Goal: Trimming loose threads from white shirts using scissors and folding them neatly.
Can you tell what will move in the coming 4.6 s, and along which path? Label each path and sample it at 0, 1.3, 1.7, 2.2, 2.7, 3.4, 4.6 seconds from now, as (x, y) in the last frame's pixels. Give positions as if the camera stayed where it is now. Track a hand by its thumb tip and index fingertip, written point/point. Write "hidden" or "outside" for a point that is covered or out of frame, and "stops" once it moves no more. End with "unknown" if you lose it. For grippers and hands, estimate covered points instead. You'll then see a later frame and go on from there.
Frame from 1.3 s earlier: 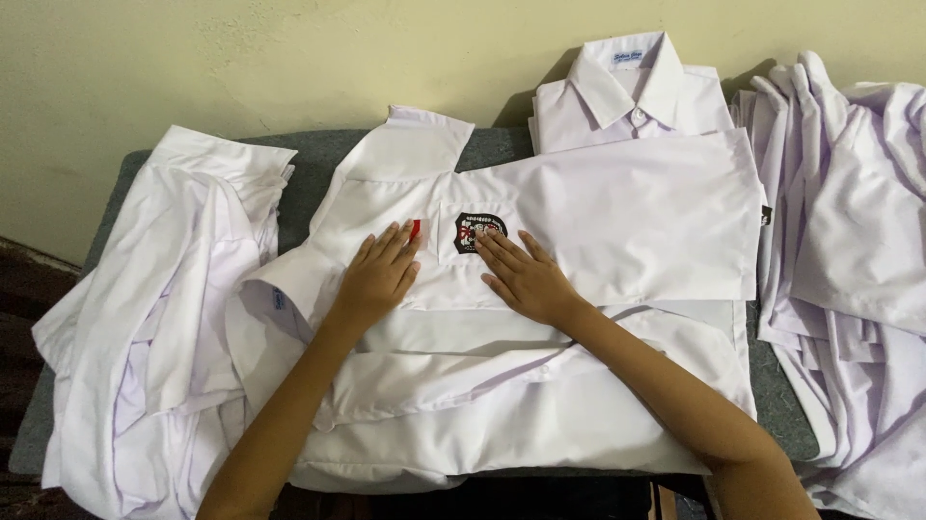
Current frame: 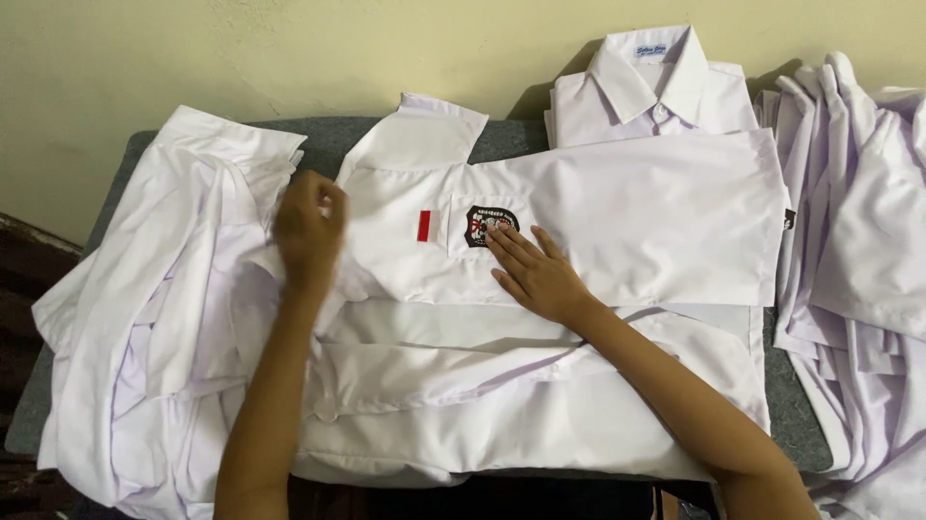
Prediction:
left hand: (328, 189)/(330, 200) (389, 206)/(367, 178) (389, 206)/(369, 177) (412, 296)/(426, 286) (292, 452)/(325, 385) (332, 335)/(351, 324) (334, 240)/(333, 255)
right hand: (494, 274)/(484, 238) (638, 197)/(644, 159) (704, 170)/(721, 144) (600, 346)/(595, 318) (686, 366)/(698, 344) (715, 337)/(712, 328) (734, 250)/(721, 271)

